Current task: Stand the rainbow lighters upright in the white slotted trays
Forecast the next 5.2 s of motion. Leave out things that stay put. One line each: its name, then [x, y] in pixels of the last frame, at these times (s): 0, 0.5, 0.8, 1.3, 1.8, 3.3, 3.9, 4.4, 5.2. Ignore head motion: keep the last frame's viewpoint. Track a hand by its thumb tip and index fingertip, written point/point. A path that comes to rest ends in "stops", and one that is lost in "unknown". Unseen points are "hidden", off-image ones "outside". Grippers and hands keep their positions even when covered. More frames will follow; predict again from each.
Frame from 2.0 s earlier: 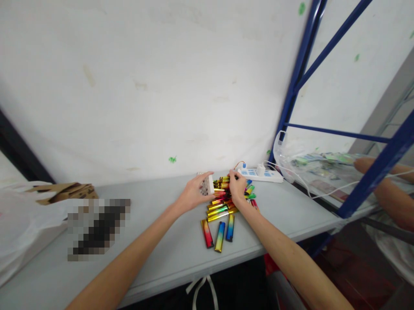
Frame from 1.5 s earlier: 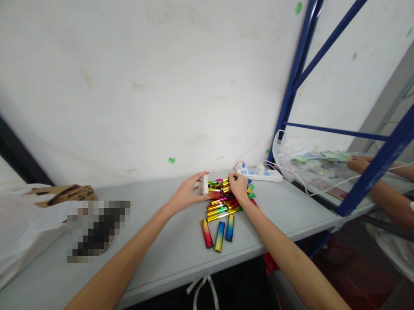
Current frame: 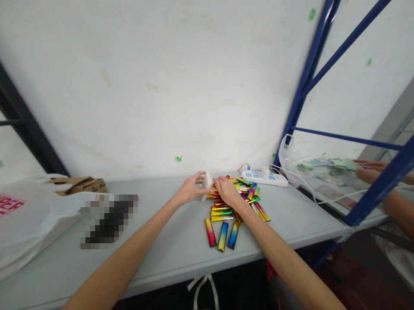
white slotted tray: [206, 185] [205, 186] [205, 186] [204, 185] [197, 184] [179, 184] stops
white slotted tray: hidden hidden hidden hidden [207, 178] hidden hidden [198, 176] [200, 222]
left hand: [213, 192]/[208, 174] [213, 187]/[206, 174] [212, 186]/[205, 174] [210, 187]/[205, 174] [205, 183]/[198, 173] unknown
right hand: [215, 181]/[214, 186] [210, 185]/[210, 188] [210, 186]/[210, 188] [208, 187]/[209, 189] [209, 189]/[210, 191] [215, 196]/[213, 189] [210, 239]/[204, 224] [233, 223]/[226, 202] [250, 180]/[249, 180]

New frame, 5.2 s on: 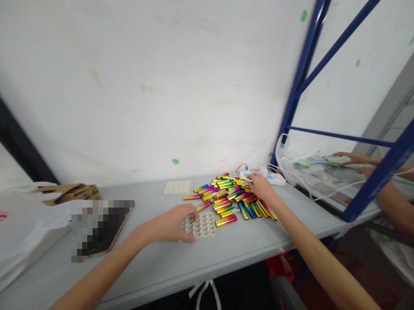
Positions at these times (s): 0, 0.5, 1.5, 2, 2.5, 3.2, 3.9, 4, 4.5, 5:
white slotted tray: [200, 226] [202, 216] [199, 216] [199, 215] [199, 215] [199, 215] [200, 218] [200, 215] stops
green and gold lighter: hidden hidden [217, 172] [197, 202] [204, 198] [193, 195] [188, 205] stops
left hand: [192, 241]/[195, 224] [199, 230]/[197, 213] [189, 231]/[184, 214] [192, 232]/[185, 215] [187, 236]/[186, 212] [189, 233]/[187, 212] [188, 231]/[185, 216] stops
right hand: [249, 181]/[247, 181] [248, 177]/[248, 178] [221, 168]/[221, 174] [195, 190]/[197, 199] [194, 194]/[204, 203] [190, 194]/[193, 201] [188, 206]/[192, 201] [201, 192]/[200, 190] [222, 188]/[221, 183] [216, 176]/[215, 178]

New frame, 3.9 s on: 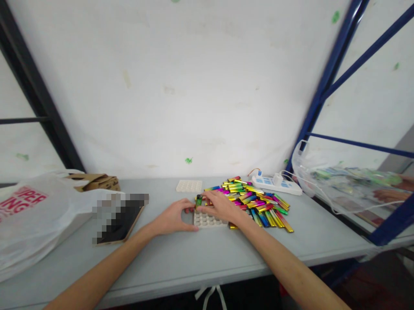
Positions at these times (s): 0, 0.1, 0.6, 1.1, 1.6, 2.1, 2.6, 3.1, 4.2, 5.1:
green and gold lighter: hidden hidden [234, 188] [233, 181] [217, 189] [219, 196] [203, 206] [198, 203] stops
red and gold lighter: hidden hidden hidden hidden hidden hidden hidden hidden [236, 178] [228, 170]
right hand: [199, 205]/[202, 200] [212, 191]/[211, 190] [233, 190]/[232, 185] [228, 177]/[227, 179] [213, 185]/[216, 195] [210, 192]/[215, 202] [201, 200]/[208, 206] [200, 204]/[203, 204] [238, 177]/[232, 176] [228, 165]/[227, 171]

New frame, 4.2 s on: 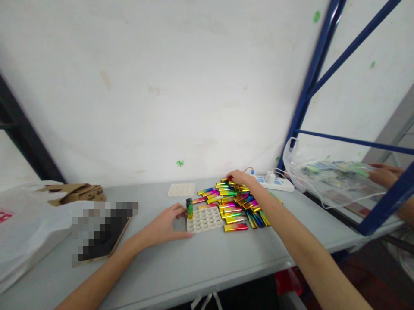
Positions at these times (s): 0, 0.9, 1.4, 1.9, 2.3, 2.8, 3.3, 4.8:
red and gold lighter: [230, 179] [220, 173] [209, 191] [203, 202] [198, 210] [191, 214] stops
right hand: [232, 179]/[226, 178] [220, 167]/[220, 173] [208, 177]/[209, 195] unknown

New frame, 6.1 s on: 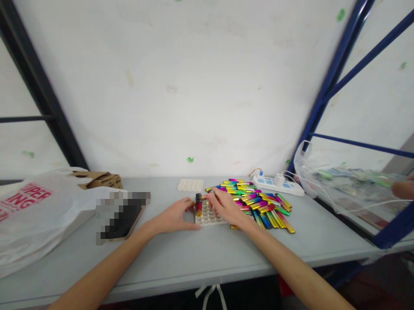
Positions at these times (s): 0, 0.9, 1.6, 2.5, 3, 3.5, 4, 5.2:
silver and gold lighter: [210, 201] [200, 212] [196, 213] stops
red and gold lighter: hidden hidden [204, 192] [219, 187] [218, 191] [207, 212] [199, 216] [195, 218]
right hand: [208, 196]/[212, 203] [197, 217]/[202, 216] [205, 194]/[204, 193] [218, 177]/[217, 191] [216, 180]/[212, 194] [201, 210]/[211, 209] [197, 218]/[208, 214] [250, 231]/[246, 227]

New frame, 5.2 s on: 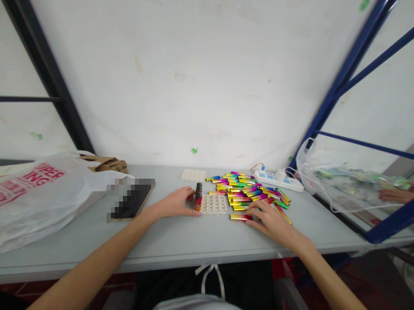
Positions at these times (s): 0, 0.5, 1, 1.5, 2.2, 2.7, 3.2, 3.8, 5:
red and gold lighter: [241, 217] [244, 209] [232, 197] [222, 187] [210, 190] [206, 191] stops
right hand: [249, 220]/[245, 216] [246, 202]/[243, 200] unknown

